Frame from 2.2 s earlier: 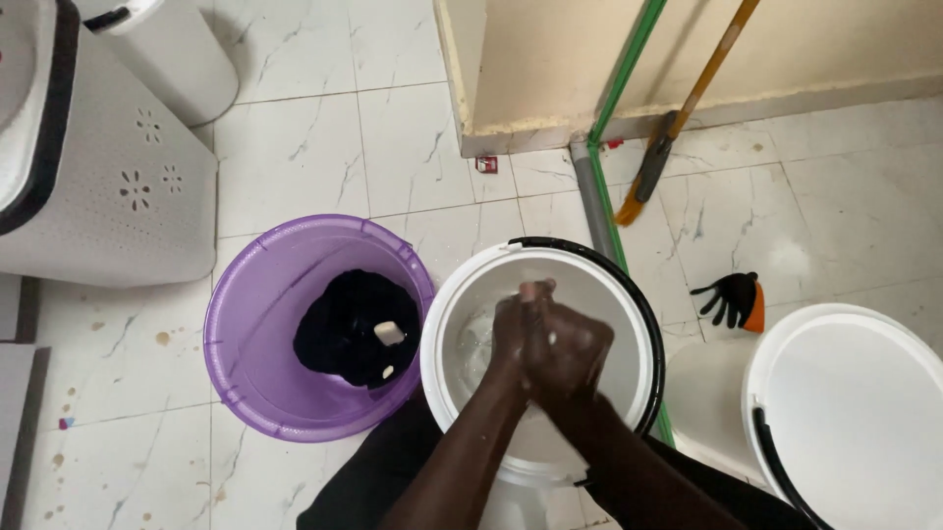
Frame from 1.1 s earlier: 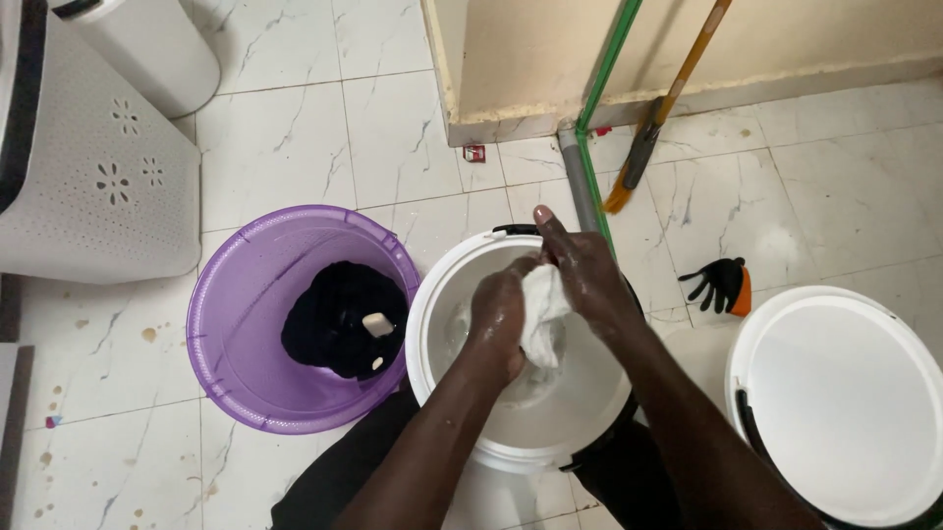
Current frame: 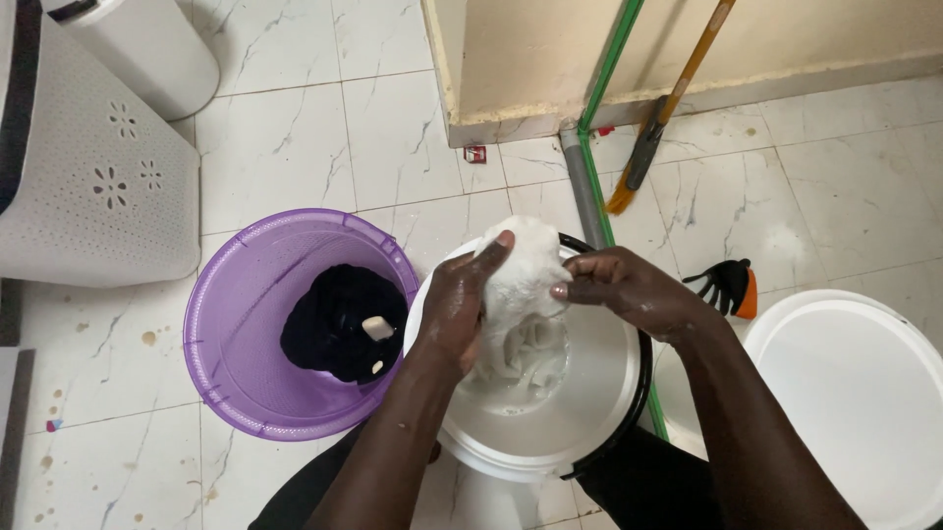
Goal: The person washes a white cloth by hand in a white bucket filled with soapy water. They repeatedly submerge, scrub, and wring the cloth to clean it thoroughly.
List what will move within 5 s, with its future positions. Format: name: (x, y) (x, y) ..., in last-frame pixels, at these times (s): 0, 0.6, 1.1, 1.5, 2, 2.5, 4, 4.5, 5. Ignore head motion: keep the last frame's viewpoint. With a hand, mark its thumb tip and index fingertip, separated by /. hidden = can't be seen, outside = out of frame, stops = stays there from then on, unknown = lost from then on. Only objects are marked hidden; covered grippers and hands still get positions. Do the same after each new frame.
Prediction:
white cloth: (523, 294) (543, 294) (542, 291) (560, 290) (523, 312) (555, 317) (540, 301) (549, 302) (548, 320)
left hand: (519, 233)/(530, 263) (513, 235)/(524, 273) (527, 241)/(531, 277) (558, 267)/(559, 297) (546, 301)/(547, 311) (557, 257)/(559, 314) (540, 284)/(552, 315) (543, 284)/(558, 311) (543, 306)/(551, 313)
right hand: (551, 287)/(547, 297) (577, 226)/(565, 244) (576, 229)/(566, 245) (574, 218)/(567, 239) (544, 248)/(545, 314) (556, 210)/(572, 275) (539, 248)/(535, 321) (569, 243)/(550, 303) (565, 240)/(553, 303)

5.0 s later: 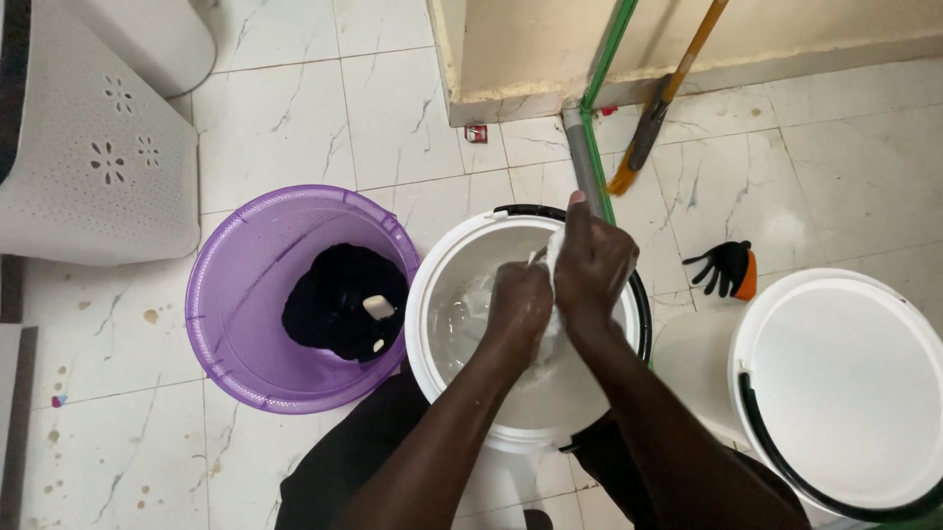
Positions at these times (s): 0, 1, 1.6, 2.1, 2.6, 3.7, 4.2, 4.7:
white cloth: (551, 287) (555, 265) (546, 267) (551, 277) (539, 273) (556, 272) (537, 256) (537, 262)
left hand: (546, 274)/(553, 282) (543, 184)/(551, 259) (540, 239)/(560, 278) (543, 261)/(549, 279) (532, 213)/(540, 255) (542, 265)/(551, 280) (533, 251)/(547, 275) (540, 262)/(554, 279)
right hand: (571, 204)/(557, 268) (541, 188)/(535, 219) (542, 193)/(551, 247) (571, 195)/(564, 271) (542, 213)/(557, 262) (559, 205)/(552, 269) (546, 208)/(529, 282) (561, 213)/(546, 285)

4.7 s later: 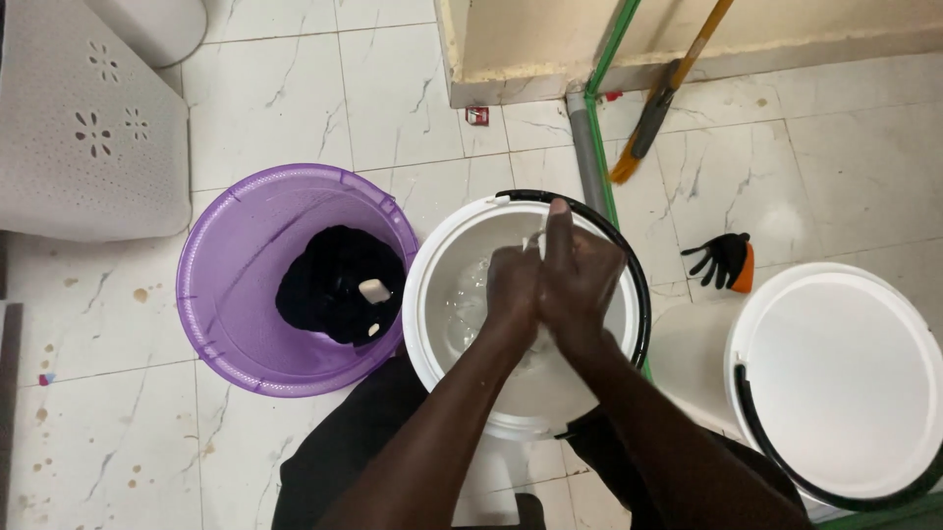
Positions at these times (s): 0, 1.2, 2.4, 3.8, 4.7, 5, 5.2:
white cloth: (539, 253) (542, 246) (553, 259) (566, 243) (562, 245) stops
left hand: (542, 252)/(555, 270) (534, 251)/(552, 270) (537, 204)/(542, 249) (578, 251)/(569, 232) (553, 206)/(557, 211) (521, 193)/(531, 198) (520, 190)/(532, 199)
right hand: (566, 203)/(550, 276) (557, 202)/(541, 279) (542, 179)/(552, 205) (590, 162)/(577, 173) (575, 165)/(566, 178) (578, 170)/(564, 175) (581, 177)/(568, 180)

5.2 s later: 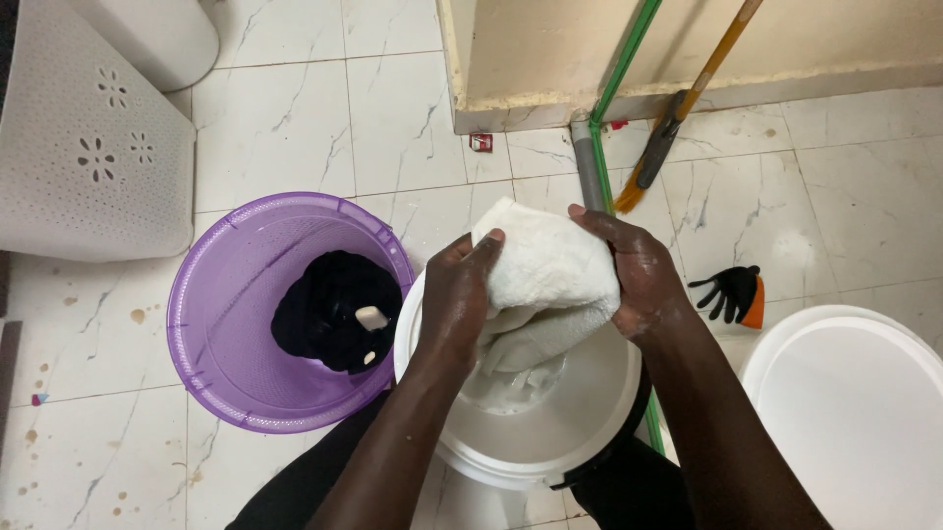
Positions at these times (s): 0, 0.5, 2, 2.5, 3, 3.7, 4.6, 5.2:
white cloth: (545, 284) (544, 285) (544, 287) (561, 283) (550, 279) (557, 287) (533, 256) (532, 258)
left hand: (506, 233)/(521, 240) (506, 232)/(524, 234) (466, 176)/(498, 188) (402, 200)/(503, 204) (376, 192)/(472, 207) (574, 307)/(552, 329) (540, 210)/(533, 227) (542, 212)/(534, 227)
right hand: (572, 218)/(561, 219) (560, 223)/(559, 229) (555, 211)/(533, 223) (579, 208)/(539, 210) (574, 211)/(540, 213) (564, 215)/(529, 217) (549, 237)/(547, 205) (552, 241)/(552, 197)

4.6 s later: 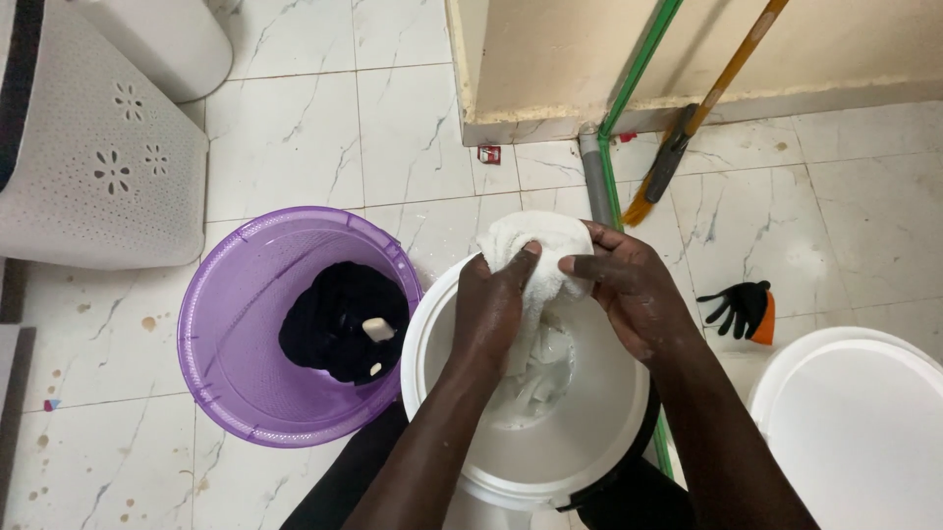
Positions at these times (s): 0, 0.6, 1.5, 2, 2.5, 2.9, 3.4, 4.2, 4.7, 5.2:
left hand: (546, 237)/(539, 250) (549, 239)/(540, 251) (546, 238)/(537, 255) (553, 279)/(533, 266) (548, 277)/(541, 260) (555, 270)/(546, 264) (548, 269)/(539, 266) (552, 271)/(539, 273) (551, 263)/(537, 271) (543, 247)/(540, 260)
right hand: (556, 261)/(553, 227) (558, 265)/(559, 218) (555, 272)/(556, 222) (572, 264)/(564, 225) (575, 262)/(566, 223) (570, 267)/(565, 227) (567, 274)/(565, 228) (558, 269)/(563, 224) (557, 265)/(562, 225) (565, 247)/(563, 222)

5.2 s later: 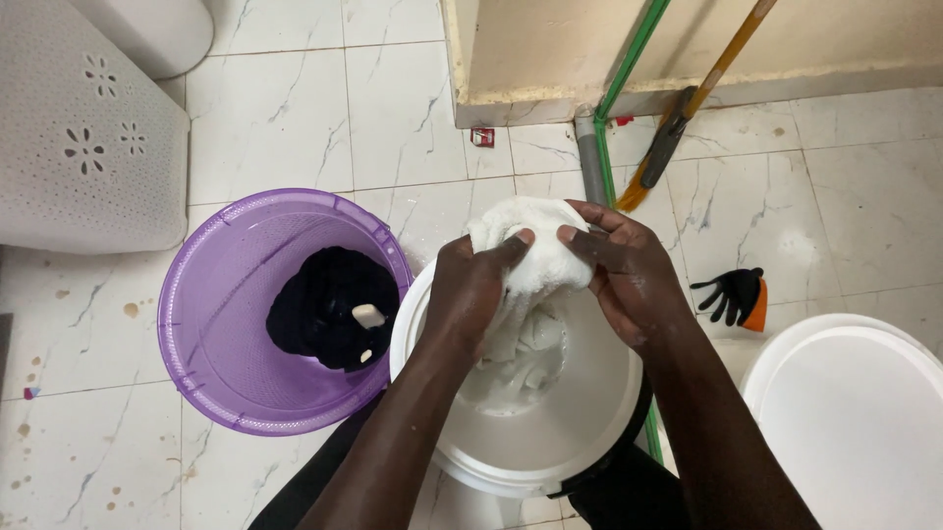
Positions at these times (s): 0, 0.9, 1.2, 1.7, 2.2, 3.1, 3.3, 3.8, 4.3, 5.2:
white cloth: (533, 271) (540, 266) (549, 271) (552, 279) (547, 276) (545, 266) (547, 266) (546, 266) (546, 266) (555, 269)
left hand: (540, 230)/(536, 244) (538, 231)/(533, 244) (530, 233)/(531, 247) (528, 236)/(534, 258) (532, 226)/(537, 230) (522, 224)/(532, 208) (523, 226)/(533, 206) (524, 219)/(534, 204) (529, 220)/(539, 205) (559, 247)/(548, 219)
right hand: (562, 231)/(560, 205) (581, 214)/(572, 200) (590, 216)/(579, 205) (586, 231)/(579, 221) (564, 220)/(545, 217) (583, 252)/(573, 227) (587, 251)/(577, 227) (583, 237)/(572, 222) (569, 221)/(554, 217) (578, 212)/(566, 210)

